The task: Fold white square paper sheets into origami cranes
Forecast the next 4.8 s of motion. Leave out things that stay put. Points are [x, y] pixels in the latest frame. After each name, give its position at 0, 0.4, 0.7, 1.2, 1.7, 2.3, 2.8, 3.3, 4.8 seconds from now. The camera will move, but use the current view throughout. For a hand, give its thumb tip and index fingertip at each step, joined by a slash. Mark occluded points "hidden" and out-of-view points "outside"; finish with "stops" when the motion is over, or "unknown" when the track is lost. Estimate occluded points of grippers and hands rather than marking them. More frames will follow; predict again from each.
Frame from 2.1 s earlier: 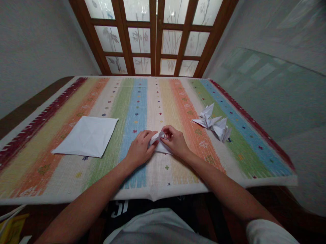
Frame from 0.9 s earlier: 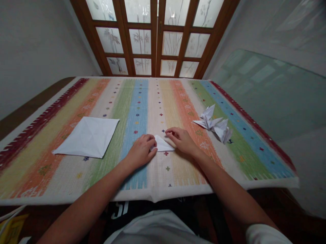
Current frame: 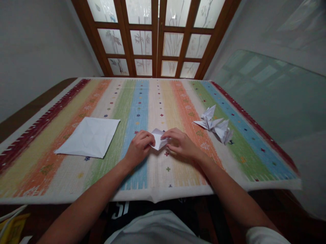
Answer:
left hand: [148, 143]/[152, 147] [149, 146]/[156, 146] [156, 147]/[158, 138] [155, 148]/[158, 138] [156, 148]/[159, 135] [159, 147]/[158, 133] [159, 146]/[158, 133] [160, 146]/[161, 135] [158, 148]/[161, 139]
right hand: [168, 146]/[161, 141] [168, 142]/[163, 143] [166, 141]/[162, 136] [168, 139]/[165, 134] [169, 136]/[167, 133] [164, 139]/[163, 138] [162, 148]/[158, 129] [164, 141]/[162, 134] [167, 145]/[165, 140]

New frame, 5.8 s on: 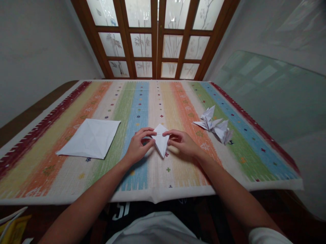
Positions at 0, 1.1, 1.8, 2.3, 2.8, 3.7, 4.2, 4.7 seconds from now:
left hand: [154, 140]/[156, 136] [158, 140]/[160, 140] [153, 139]/[155, 134] [153, 139]/[158, 137] [154, 138]/[153, 138] [156, 149]/[160, 147] [156, 146]/[159, 147] [155, 144]/[159, 143]
right hand: [166, 143]/[162, 138] [163, 145]/[159, 137] [163, 145]/[161, 140] [166, 139]/[165, 141] [163, 143]/[166, 131] [166, 147]/[164, 147] [165, 147]/[163, 146] [165, 139]/[161, 137]

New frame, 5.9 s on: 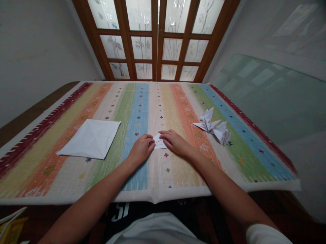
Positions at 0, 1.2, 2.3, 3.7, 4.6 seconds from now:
partly folded white origami paper: [159, 142] [159, 141] [161, 147] [161, 148] [160, 144]
left hand: [153, 143]/[155, 144] [154, 144]/[156, 145] [154, 147]/[158, 148] stops
right hand: [164, 140]/[158, 141] [164, 140]/[159, 141] [166, 147]/[166, 147] [164, 151]/[164, 153] [165, 147]/[162, 147]

